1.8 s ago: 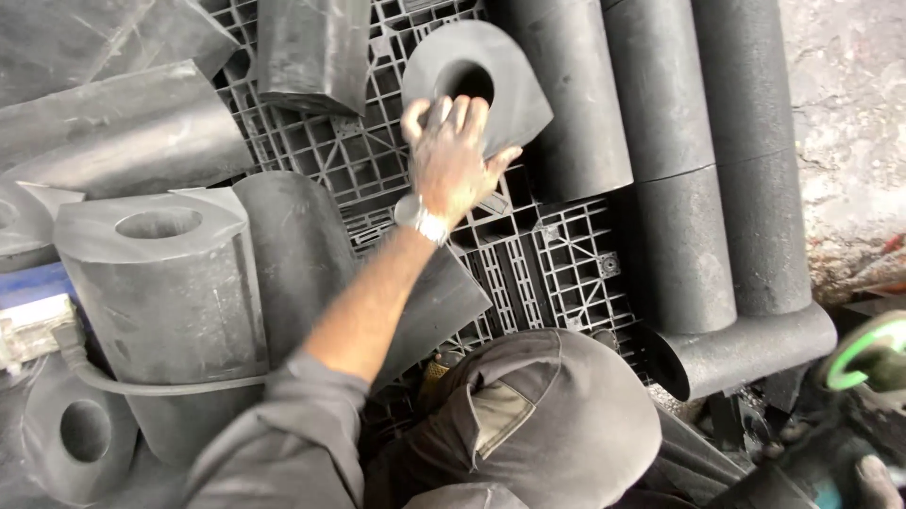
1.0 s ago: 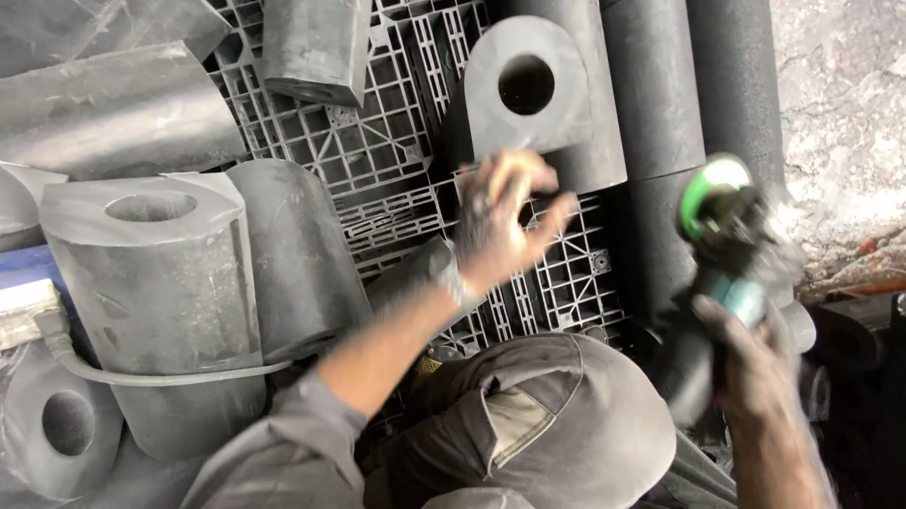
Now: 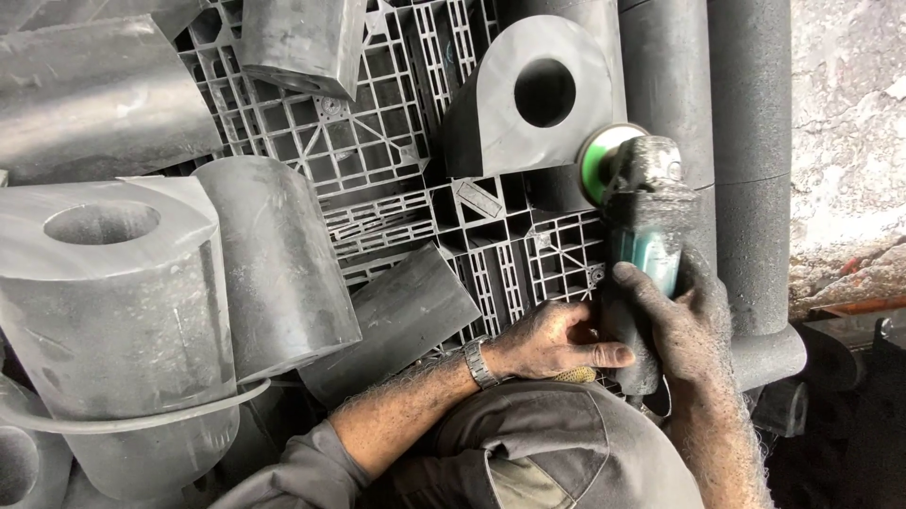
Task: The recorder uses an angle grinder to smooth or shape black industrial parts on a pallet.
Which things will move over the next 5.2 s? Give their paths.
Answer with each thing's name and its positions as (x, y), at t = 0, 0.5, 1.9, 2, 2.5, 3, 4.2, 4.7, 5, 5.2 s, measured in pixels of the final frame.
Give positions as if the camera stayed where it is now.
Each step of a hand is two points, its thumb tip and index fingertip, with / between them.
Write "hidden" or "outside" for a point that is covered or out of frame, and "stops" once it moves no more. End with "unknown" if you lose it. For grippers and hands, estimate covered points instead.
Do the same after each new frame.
angle grinder with green disc: (647, 238) (617, 235) (648, 237) (634, 235) (626, 244) (619, 250) (587, 221) (606, 235) (713, 238) (725, 239)
left hand: (618, 361)/(608, 344) (600, 365)/(600, 348) (610, 353)/(607, 349) (602, 356)/(603, 351) (602, 367)/(607, 359) (601, 374)/(600, 367) (582, 349)/(589, 346) (601, 361)/(609, 358) (659, 352)/(620, 356) (681, 364)/(618, 362)
right hand: (623, 270)/(655, 244) (600, 274)/(649, 240) (620, 266)/(665, 237) (609, 271)/(657, 238) (604, 287)/(658, 243) (599, 288)/(655, 248) (571, 264)/(613, 220) (598, 276)/(625, 236) (692, 266)/(709, 250) (708, 269)/(724, 243)

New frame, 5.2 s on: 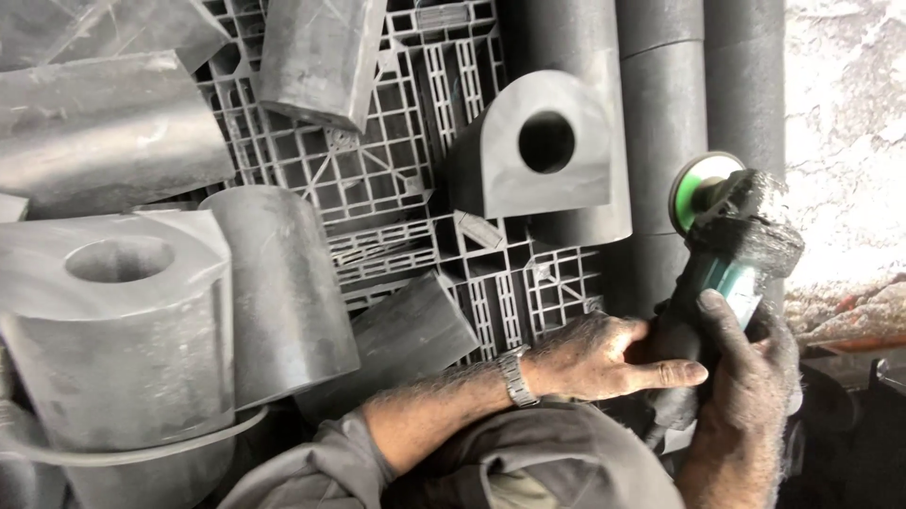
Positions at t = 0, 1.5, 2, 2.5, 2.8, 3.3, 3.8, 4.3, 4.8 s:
angle grinder with green disc: (731, 269) (519, 182) (532, 195) (576, 140) (566, 109) (573, 105) (584, 109) (597, 93) (528, 70)
left hand: (681, 387)/(619, 379) (538, 247)/(534, 258) (551, 247)/(542, 261) (585, 189)/(568, 228) (566, 172)/(564, 210) (579, 178)/(570, 209) (590, 172)/(575, 211) (601, 147)/(585, 192) (541, 143)/(553, 184)
right hand: (712, 297)/(729, 271) (515, 196)/(530, 204) (526, 194)/(548, 206) (575, 138)/(593, 176) (566, 98)/(575, 144) (571, 103)/(581, 138) (587, 112)/(598, 153) (602, 97)/(600, 137) (530, 44)/(540, 103)

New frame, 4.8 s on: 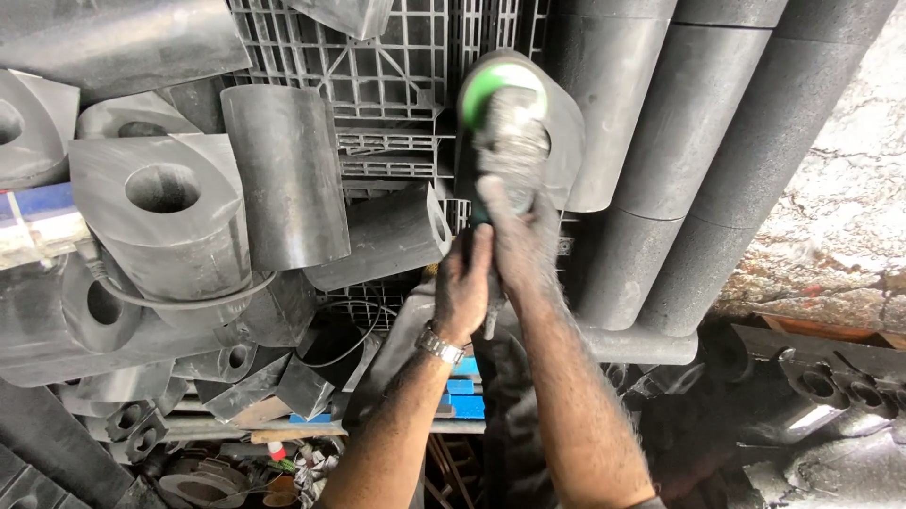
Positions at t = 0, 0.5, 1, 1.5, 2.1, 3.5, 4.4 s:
angle grinder with green disc: (507, 163) (497, 176) (535, 155) (562, 205) (549, 248) (495, 255) (549, 209)
left hand: (488, 240)/(503, 246) (479, 244)/(489, 238) (496, 225)/(496, 234) (518, 257)/(510, 268) (518, 291)/(509, 295) (485, 308)/(487, 294) (520, 272)/(513, 278)
right hand: (495, 182)/(515, 180) (486, 196)/(517, 186) (522, 177)/(532, 170) (553, 218)/(550, 218) (545, 254)/(547, 252) (486, 273)/(508, 260) (533, 232)/(543, 224)

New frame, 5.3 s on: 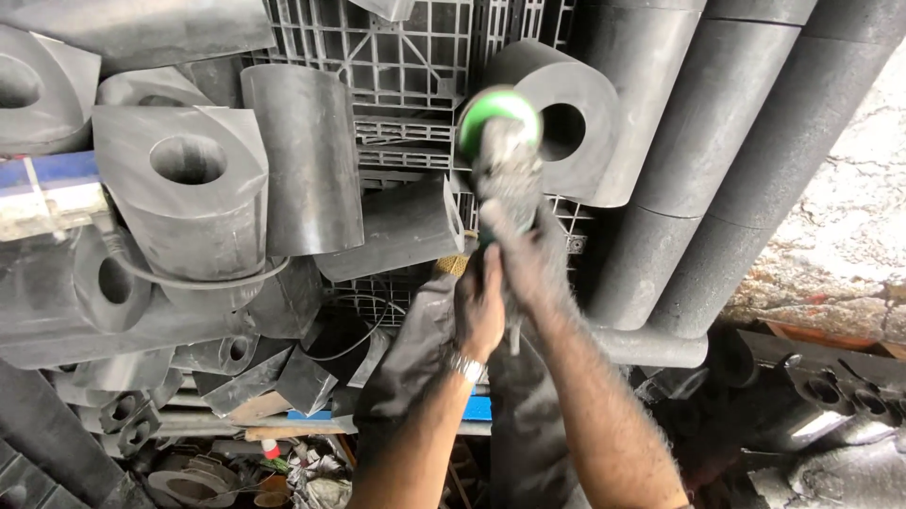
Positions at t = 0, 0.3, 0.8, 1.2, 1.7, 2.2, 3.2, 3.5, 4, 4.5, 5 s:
angle grinder with green disc: (507, 184) (489, 217) (484, 227) (600, 188) (507, 235) (504, 224) (502, 238) (547, 258) (538, 251) (569, 260) (572, 266)
left hand: (488, 256)/(498, 248) (486, 273)/(498, 259) (483, 282)/(495, 271) (554, 247)/(548, 250) (494, 288)/(497, 292) (490, 285)/(493, 278) (488, 296)/(497, 288) (506, 308)/(503, 295) (504, 301)/(502, 312) (527, 310)/(525, 309) (528, 317)/(524, 313)
right hand: (484, 211)/(523, 195) (470, 234)/(512, 210) (467, 245)/(498, 220) (583, 199)/(597, 210) (492, 250)/(516, 234) (493, 247)/(513, 233) (494, 258)/(517, 250) (522, 278)/(536, 274) (517, 269)/(533, 260) (551, 276)/(563, 274) (550, 285)/(562, 285)

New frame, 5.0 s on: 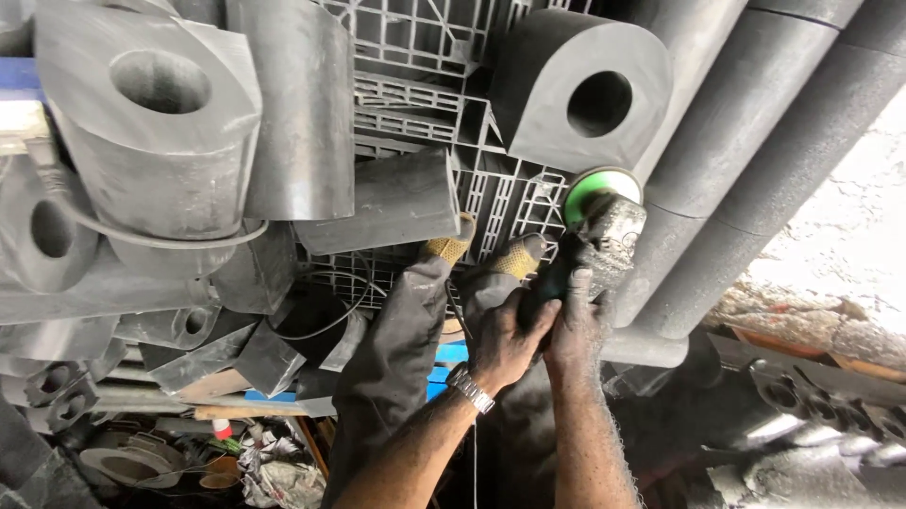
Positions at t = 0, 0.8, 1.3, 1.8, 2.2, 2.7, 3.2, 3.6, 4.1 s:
angle grinder with green disc: (597, 250) (516, 236) (528, 222) (587, 231) (604, 228) (642, 196) (597, 102) (606, 114) (582, 123)
left hand: (548, 304)/(538, 300) (503, 297)/(511, 282) (514, 288)/(516, 273) (561, 288)/(547, 284) (586, 277)/(567, 270) (613, 256)/(589, 264) (578, 178)/(571, 191) (568, 198)/(559, 221) (540, 215)/(539, 226)
right hand: (574, 270)/(579, 272) (503, 264)/(525, 242) (519, 252)/(541, 234) (580, 251)/(577, 245) (592, 240)/(618, 254) (628, 215)/(641, 232) (587, 117)/(587, 125) (593, 134)/(605, 145) (569, 146)/(571, 151)

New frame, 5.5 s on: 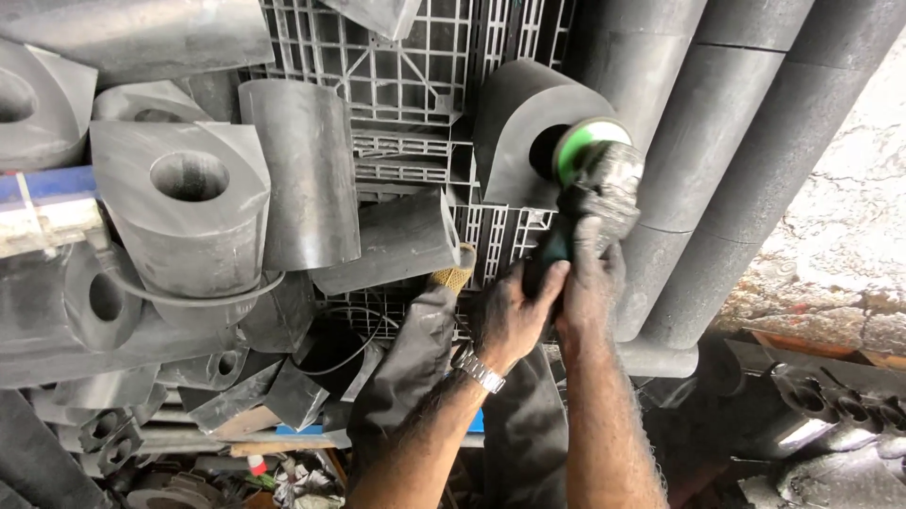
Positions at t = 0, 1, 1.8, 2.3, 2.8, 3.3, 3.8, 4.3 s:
angle grinder with green disc: (592, 208) (494, 235) (536, 198) (565, 230) (473, 254) (656, 348) (609, 356) (630, 376)
black D-shaped rubber block with round hole: (544, 134) (544, 134) (544, 134) (544, 134) (544, 134) (544, 134) (544, 134) (585, 175)
left hand: (561, 268)/(549, 279) (480, 289)/(482, 281) (509, 261)/(509, 257) (536, 291)/(528, 283) (466, 309)/(476, 297) (593, 254)/(577, 204) (544, 52)/(520, 4) (563, 290)/(579, 242)
right hand: (591, 220)/(598, 226) (482, 257)/(499, 238) (519, 220)/(539, 208) (553, 249)/(562, 246) (469, 278)/(484, 256) (689, 370)/(654, 334) (646, 373)/(611, 346) (665, 386)/(630, 355)

